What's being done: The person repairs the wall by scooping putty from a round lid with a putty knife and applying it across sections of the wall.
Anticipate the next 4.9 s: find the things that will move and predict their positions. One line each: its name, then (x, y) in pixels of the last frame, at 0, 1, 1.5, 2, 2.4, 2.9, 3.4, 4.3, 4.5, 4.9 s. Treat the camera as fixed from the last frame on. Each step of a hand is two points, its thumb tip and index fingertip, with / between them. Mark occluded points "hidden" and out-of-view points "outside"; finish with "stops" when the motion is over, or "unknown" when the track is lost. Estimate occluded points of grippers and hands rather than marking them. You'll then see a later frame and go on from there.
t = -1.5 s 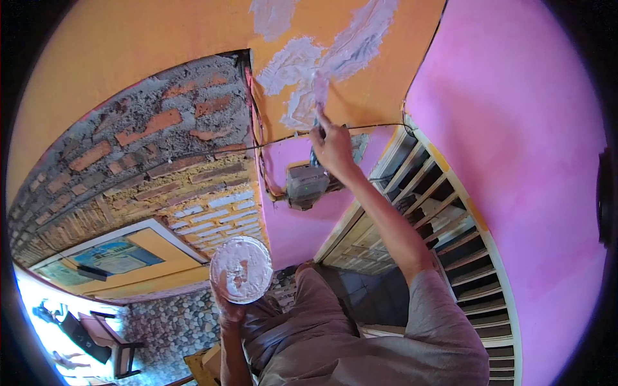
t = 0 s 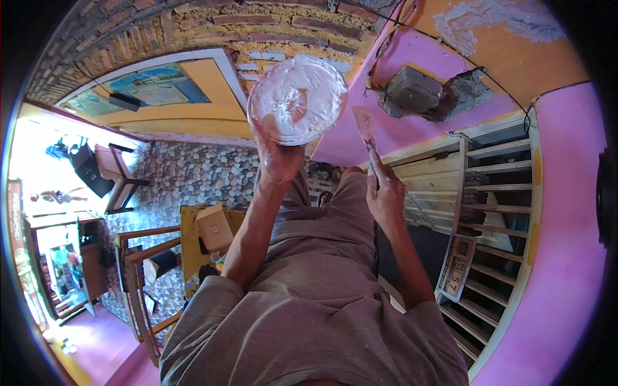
round lid with putty: (297, 100) (294, 100) (291, 114) (294, 121) (297, 122) (295, 120) (296, 121) (298, 120) (292, 121) (292, 120)
metal putty knife: (371, 148) (350, 171) (423, 140) (498, 65) (541, 39) (503, 47) (480, 37) (479, 28) (505, 47) (520, 48)
left hand: (250, 115)/(280, 97) (250, 114)/(286, 99) (244, 126)/(267, 104) (267, 130)/(272, 109) (286, 137)/(282, 109) (269, 128)/(280, 110) (264, 128)/(275, 105) (280, 131)/(278, 103) (257, 125)/(273, 107) (254, 122)/(273, 106)
right hand: (372, 174)/(375, 150) (361, 182)/(347, 180) (424, 153)/(417, 146) (488, 81)/(496, 71) (533, 47)/(541, 44) (492, 56)/(502, 49) (473, 51)/(480, 42) (475, 45)/(481, 36) (496, 56)/(502, 49) (513, 57)/(517, 49)

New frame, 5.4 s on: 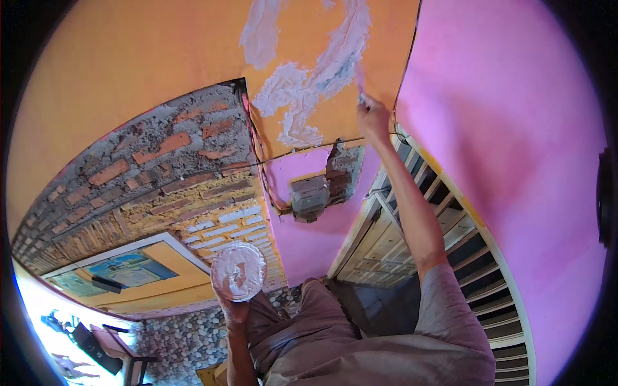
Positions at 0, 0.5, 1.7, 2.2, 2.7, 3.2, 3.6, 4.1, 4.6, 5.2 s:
metal putty knife: (361, 91) (362, 90) (371, 32) (382, 30) (370, 82) (358, 80) (351, 69) (368, 65) (352, 99) (324, 131)
left hand: (231, 285)/(220, 268) (232, 286)/(224, 271) (218, 281)/(228, 265) (218, 281)/(227, 266) (218, 281)/(226, 266) (216, 283)/(229, 269) (233, 285)/(226, 268) (217, 284)/(224, 270) (248, 287)/(231, 269) (218, 285)/(227, 271)
right hand: (360, 103)/(361, 93) (359, 105)/(364, 91) (369, 43)/(372, 28) (382, 41)/(383, 28) (372, 97)/(369, 81) (361, 97)/(361, 84) (348, 78)/(350, 62) (368, 82)/(371, 67) (354, 116)/(355, 101) (328, 142)/(327, 126)

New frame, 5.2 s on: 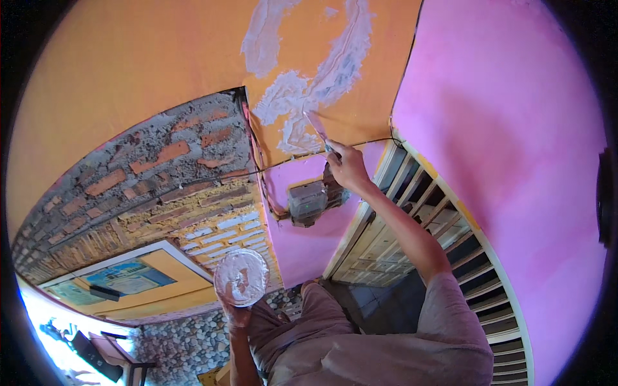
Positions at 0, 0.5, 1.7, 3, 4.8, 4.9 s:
round lid with putty: (241, 278) (239, 278) (239, 278) (254, 288) (355, 229) (350, 227)
metal putty knife: (325, 140) (351, 90) (313, 197) (327, 274) (448, 242) (476, 218)
left hand: (221, 292)/(229, 278) (216, 292)/(224, 276) (248, 295)/(230, 281) (251, 305)/(236, 285) (318, 209)/(344, 210) (314, 206)/(340, 206)
right hand: (330, 150)/(328, 134) (352, 109)/(354, 93) (322, 205)/(315, 202) (337, 278)/(330, 284) (454, 262)/(444, 262) (484, 237)/(473, 238)

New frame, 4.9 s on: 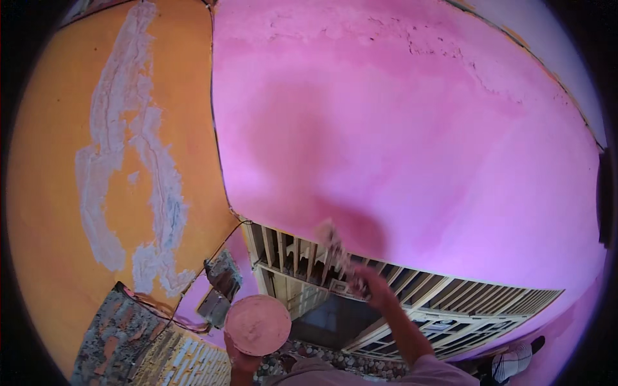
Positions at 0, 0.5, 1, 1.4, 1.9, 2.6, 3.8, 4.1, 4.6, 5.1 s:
round lid with putty: (258, 325) (263, 318) (273, 309) (267, 287) (272, 283) (253, 288) (277, 287) (280, 289) (278, 293) (288, 293)
metal putty knife: (343, 259) (430, 65) (435, 56) (406, 157) (317, 287) (306, 278) (372, 232) (448, 65) (438, 90) (449, 80)
left hand: (225, 330)/(241, 315) (228, 323)/(245, 308) (237, 311)/(254, 295) (229, 291)/(245, 275) (239, 288)/(256, 277) (223, 298)/(239, 285) (244, 297)/(260, 280) (251, 294)/(266, 281) (249, 297)/(265, 284) (258, 297)/(274, 284)
right hand: (358, 268)/(350, 273) (438, 92)/(433, 70) (447, 85)/(440, 63) (410, 174)/(409, 155) (339, 291)/(330, 282) (323, 283)/(320, 276) (386, 251)/(378, 256) (452, 84)/(447, 81) (446, 115)/(444, 95) (455, 101)/(452, 81)

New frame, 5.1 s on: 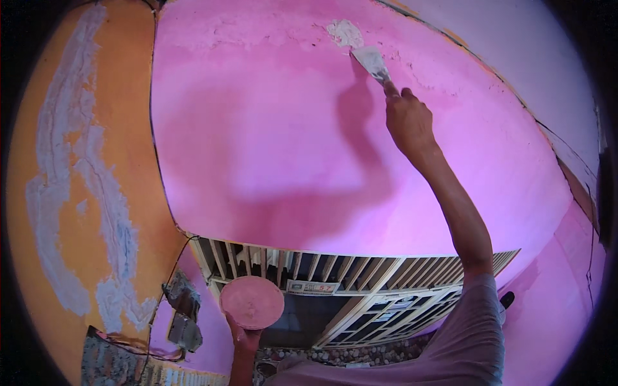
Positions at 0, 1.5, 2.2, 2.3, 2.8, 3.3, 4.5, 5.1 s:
metal putty knife: (384, 80) (373, 81) (386, 85) (398, 70) (397, 66) (379, 68) (388, 72) (383, 97)
right hand: (390, 99)/(387, 81) (377, 102)/(376, 86) (388, 105)/(389, 93) (393, 92)/(395, 78) (394, 81)/(395, 71) (375, 91)/(380, 76) (389, 92)/(389, 85) (376, 118)/(384, 100)

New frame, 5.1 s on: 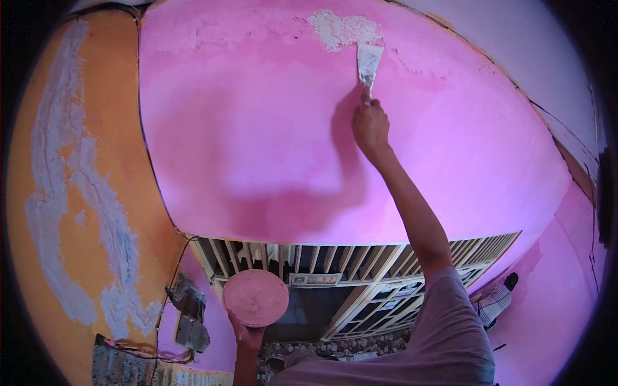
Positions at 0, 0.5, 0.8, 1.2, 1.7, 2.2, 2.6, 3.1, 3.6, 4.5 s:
round lid with putty: (256, 297) (256, 296) (257, 296) (249, 299) (217, 295) (222, 300) (221, 297) (239, 303) (237, 306) (244, 319)
metal putty knife: (367, 85) (372, 89) (362, 87) (314, 112) (265, 290) (257, 303) (256, 300) (263, 294) (266, 291) (273, 302)
left hand: (228, 307)/(239, 292) (227, 306)/(240, 292) (228, 308)/(242, 292) (221, 312)/(229, 295) (194, 313)/(207, 297) (199, 316)/(213, 303) (200, 312)/(212, 306) (211, 314)/(225, 306) (206, 315)/(220, 306) (212, 316)/(228, 315)
right hand: (362, 107)/(368, 87) (369, 106)/(371, 95) (358, 101)/(360, 97) (314, 132)/(312, 113) (282, 298)/(273, 289) (278, 313)/(270, 303) (276, 313)/(266, 304) (281, 302)/(271, 293) (290, 295)/(276, 287) (287, 305)/(282, 297)

